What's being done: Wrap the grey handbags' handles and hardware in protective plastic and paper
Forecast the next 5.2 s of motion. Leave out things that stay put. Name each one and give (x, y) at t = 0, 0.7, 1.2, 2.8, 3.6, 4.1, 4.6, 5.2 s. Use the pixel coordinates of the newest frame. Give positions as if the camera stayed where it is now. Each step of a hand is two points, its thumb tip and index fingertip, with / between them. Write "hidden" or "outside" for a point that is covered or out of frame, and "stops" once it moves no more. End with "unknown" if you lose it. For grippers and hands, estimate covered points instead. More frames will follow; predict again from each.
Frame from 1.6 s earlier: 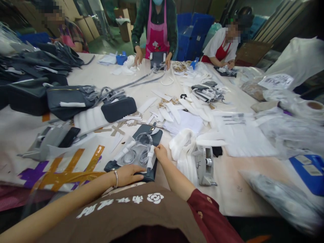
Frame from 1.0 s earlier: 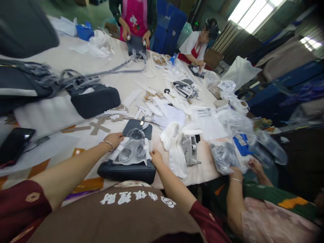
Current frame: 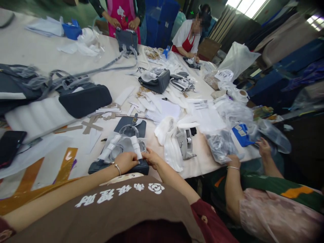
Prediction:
dark grey flap handbag with wrapped handles: (123, 150) (124, 152) (121, 154) (111, 153) (117, 158) (114, 157) (97, 147) (109, 150)
left hand: (138, 162)/(134, 163) (137, 168)/(139, 167) (134, 172)/(139, 166) (92, 168)/(93, 169) (102, 147)/(107, 144) (101, 160)/(103, 166) (132, 163)/(140, 152) (92, 155)/(96, 153)
right hand: (140, 152)/(142, 148) (140, 160)/(142, 145) unknown

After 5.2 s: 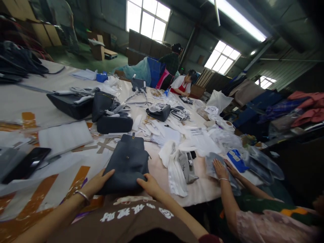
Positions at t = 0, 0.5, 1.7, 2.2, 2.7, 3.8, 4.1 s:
dark grey flap handbag with wrapped handles: (126, 167) (131, 172) (133, 172) (129, 172) (131, 173) (133, 169) (135, 170)
left hand: (113, 169)/(113, 169) (144, 155)/(143, 151) (152, 148)/(149, 149) (115, 173)/(114, 173) (121, 170)/(121, 171) (130, 165)/(124, 156) (131, 162)/(123, 154)
right hand: (137, 182)/(140, 180) (145, 183)/(149, 180) (148, 190)/(154, 182) (144, 183)/(148, 179) (146, 181)/(145, 178) (152, 169)/(151, 172) (152, 172)/(152, 175)

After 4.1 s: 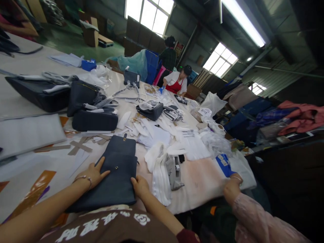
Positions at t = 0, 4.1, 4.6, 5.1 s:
dark grey flap handbag with wrapped handles: (113, 176) (108, 181) stops
translucent white paper sheet: hidden (154, 136) (162, 130) (107, 177)
right hand: (133, 179)/(134, 182) (153, 135)/(151, 136) (165, 128)/(163, 128) (121, 191)/(122, 190)

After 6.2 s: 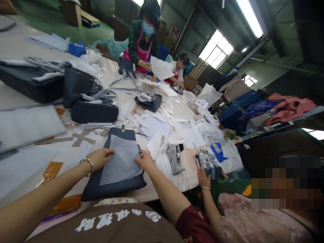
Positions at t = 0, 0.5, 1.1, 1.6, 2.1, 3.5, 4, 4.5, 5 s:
translucent white paper sheet: (121, 160) (121, 159) (121, 161) (120, 163) (126, 157) (119, 160) (121, 159) (124, 153) (125, 153)
left hand: (109, 157)/(114, 153) (125, 144)/(122, 146) (127, 147)/(125, 145) (126, 148)/(124, 145) (125, 143)/(124, 142) (114, 146)/(118, 143) (127, 145)/(126, 143) (125, 144)/(125, 143) (126, 145)/(125, 140)
right hand: (136, 160)/(138, 154) (137, 164)/(134, 158) (136, 163)/(135, 157) (128, 148)/(126, 144) (132, 143)/(131, 145) (133, 143)/(135, 148) (133, 142)/(135, 148) (134, 140)/(132, 140) (131, 143)/(133, 149)

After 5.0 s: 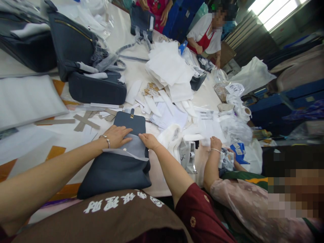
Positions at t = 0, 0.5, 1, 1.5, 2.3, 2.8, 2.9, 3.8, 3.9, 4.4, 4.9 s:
translucent white paper sheet: (130, 147) (128, 152) (123, 157) (122, 153) stops
left hand: (132, 138)/(132, 131) (132, 138)/(128, 135) (129, 144)/(132, 140) (118, 151)/(124, 149) (117, 152)/(121, 153) stops
right hand: (139, 135)/(141, 142) (134, 135)/(136, 132) (134, 136)/(135, 138) (135, 140)/(133, 138) (122, 150)/(127, 152) stops

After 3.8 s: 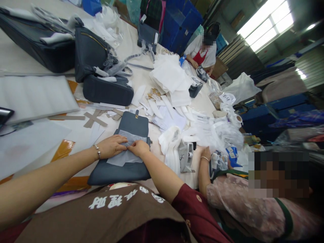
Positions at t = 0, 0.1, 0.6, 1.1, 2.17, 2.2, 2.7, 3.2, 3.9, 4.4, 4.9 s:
left hand: (124, 149)/(126, 150) (124, 149)/(126, 151) (124, 149)/(126, 151) (124, 149)/(126, 151) (124, 149)/(126, 151) (124, 149)/(126, 151) (123, 150)/(128, 151) (123, 149)/(127, 150) (123, 149)/(128, 149) (122, 149)/(128, 149) (129, 145)/(131, 145)
right hand: (127, 147)/(132, 148) (127, 147)/(132, 148) (127, 148)/(132, 149) (127, 147)/(131, 148) (129, 146)/(132, 148) (129, 147)/(132, 148) (129, 147)/(132, 148) (129, 146)/(133, 147) (132, 150)/(132, 145) (133, 151)/(131, 146) (131, 153)/(131, 147)

